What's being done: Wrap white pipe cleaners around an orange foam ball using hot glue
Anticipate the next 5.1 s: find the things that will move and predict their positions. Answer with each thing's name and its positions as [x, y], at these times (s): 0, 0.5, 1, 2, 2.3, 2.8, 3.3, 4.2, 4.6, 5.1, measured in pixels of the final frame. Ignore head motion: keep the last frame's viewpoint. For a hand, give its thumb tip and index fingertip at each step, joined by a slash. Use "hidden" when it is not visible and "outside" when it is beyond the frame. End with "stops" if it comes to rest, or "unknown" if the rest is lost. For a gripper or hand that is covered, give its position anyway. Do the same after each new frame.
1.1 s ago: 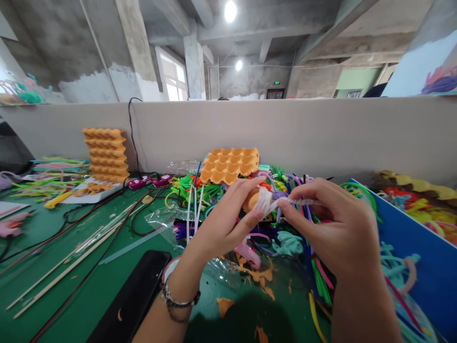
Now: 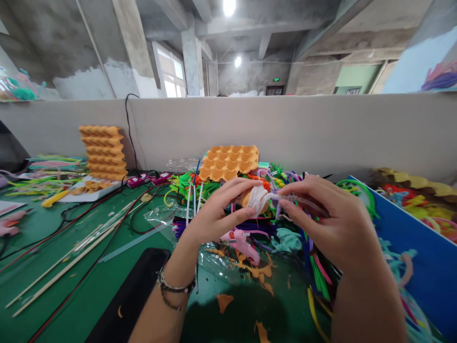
left hand: [257, 210]/[267, 186] [261, 215]/[271, 190] [263, 208]/[267, 189] [245, 205]/[253, 193] [246, 191]/[253, 185] [231, 189]/[226, 197] [241, 201]/[243, 199] [232, 181]/[232, 190] [241, 190]/[241, 190] [247, 182]/[262, 201]
right hand: [281, 200]/[280, 201] [275, 201]/[278, 209] [274, 203]/[276, 211] [279, 199]/[277, 202] [278, 197]/[272, 200] [280, 187]/[278, 193] [280, 188]/[279, 193] [281, 190]/[279, 195] stops

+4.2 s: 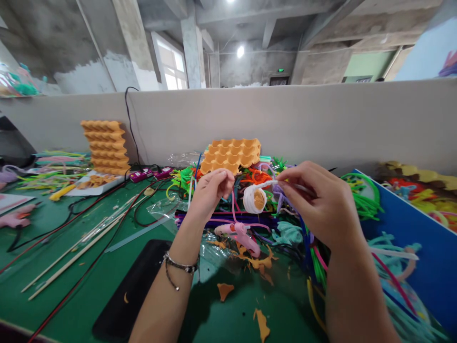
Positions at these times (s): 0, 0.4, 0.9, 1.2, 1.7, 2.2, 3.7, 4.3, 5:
orange foam ball wrapped in white pipe cleaner: [255, 199] [256, 199] [256, 196] [255, 188] [253, 181] [256, 187] [255, 199] stops
left hand: [232, 173]/[232, 182] [242, 183]/[241, 183] [247, 174]/[263, 194] [251, 182]/[261, 180] [250, 185]/[260, 166] [255, 194]/[265, 174] [253, 194]/[247, 193] [252, 201]/[241, 198] [254, 208]/[241, 198]
right hand: [282, 182]/[279, 187] [284, 182]/[281, 187] [284, 180]/[282, 185] [275, 184]/[273, 176] [275, 187]/[274, 193] [271, 189]/[275, 193] [267, 191]/[255, 196] [262, 194]/[251, 195] [265, 195]/[275, 202]

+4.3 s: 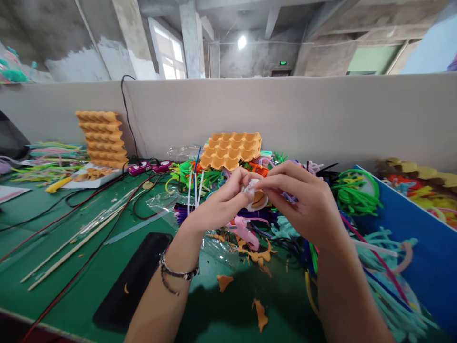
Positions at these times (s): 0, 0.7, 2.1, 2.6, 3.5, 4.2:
left hand: [255, 195]/[244, 191] [256, 202]/[244, 192] [260, 200]/[271, 165] [260, 194]/[268, 182] [256, 205]/[267, 187] [256, 197]/[258, 185]
right hand: [265, 187]/[254, 188] [268, 189]/[278, 196] [264, 193]/[258, 179] [262, 194]/[253, 180] [277, 187]/[270, 185] [268, 188]/[256, 184]

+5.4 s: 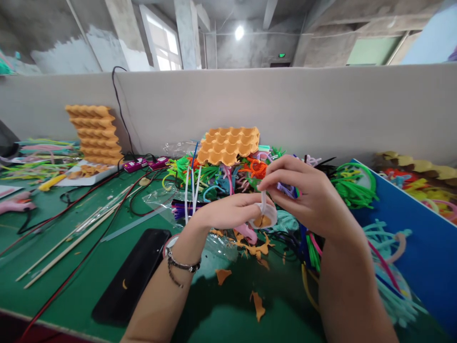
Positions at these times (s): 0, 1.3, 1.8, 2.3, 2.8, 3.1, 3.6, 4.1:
orange foam ball wrapped in white pipe cleaner: [263, 213] [220, 186] [208, 202] [211, 201] [242, 229] stops
pink hot glue gun: [246, 232] [246, 232] [235, 221] [270, 221] [289, 223] stops
left hand: [266, 212]/[270, 218] [213, 171]/[229, 182] [205, 192]/[216, 191] [206, 194]/[212, 196] [238, 222]/[245, 222] [237, 223]/[244, 224] stops
right hand: [266, 185]/[262, 193] [259, 228]/[259, 235] [242, 233]/[240, 234] [276, 229]/[278, 243] [274, 236]/[294, 247] [280, 238]/[295, 244] [282, 239]/[295, 244] [285, 239]/[301, 247]

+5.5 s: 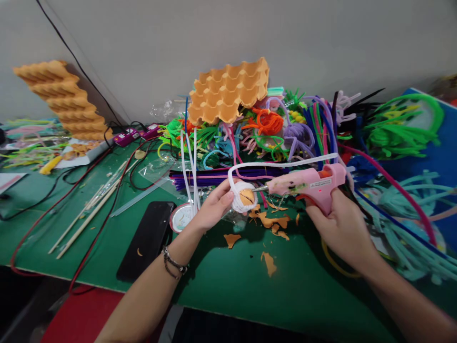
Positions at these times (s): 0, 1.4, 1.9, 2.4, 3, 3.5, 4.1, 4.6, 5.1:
orange foam ball wrapped in white pipe cleaner: [244, 197] [241, 192] [242, 193] [244, 194] [246, 196] [248, 198] [211, 155] [217, 120] [236, 128]
pink hot glue gun: [312, 185] [310, 189] [309, 189] [308, 190] [308, 191] [311, 188] [268, 197] [257, 194] [262, 200]
left hand: [235, 193]/[245, 186] [231, 189]/[241, 182] [233, 190]/[242, 183] [236, 194]/[242, 182] [246, 200]/[243, 184] [248, 202]/[246, 188] [207, 150]/[206, 149] [220, 119]/[213, 110] [239, 122]/[231, 121]
right hand: [307, 200]/[326, 211] [307, 205]/[329, 215] [308, 203]/[327, 215] [308, 205]/[327, 216] [306, 204]/[327, 216] [303, 200]/[322, 211] [271, 206]/[269, 202] [266, 203]/[261, 196] [295, 170]/[280, 184]

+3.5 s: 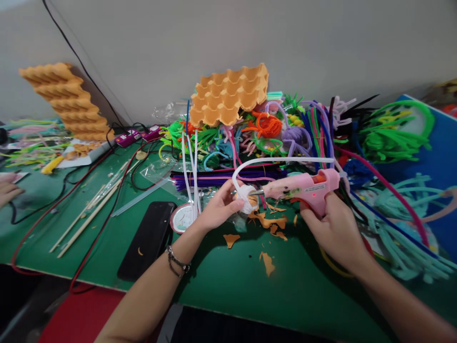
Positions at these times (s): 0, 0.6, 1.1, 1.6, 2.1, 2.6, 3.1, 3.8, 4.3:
orange foam ball wrapped in white pipe cleaner: [247, 199] [212, 157] [219, 125] [236, 132] [230, 136] [251, 181] [249, 166] [245, 157] [242, 155]
pink hot glue gun: [307, 190] [266, 198] [256, 195] [260, 201] stops
left hand: [247, 203]/[245, 189] [208, 153]/[207, 152] [221, 123]/[214, 115] [239, 126]/[231, 125] [235, 129]/[240, 135] [260, 166]/[260, 174] [257, 155]/[263, 152] [255, 166]/[257, 140] [251, 165]/[252, 138]
right hand: [300, 201]/[318, 212] [269, 207]/[267, 203] [264, 204]/[260, 198] [289, 172]/[277, 185] unknown

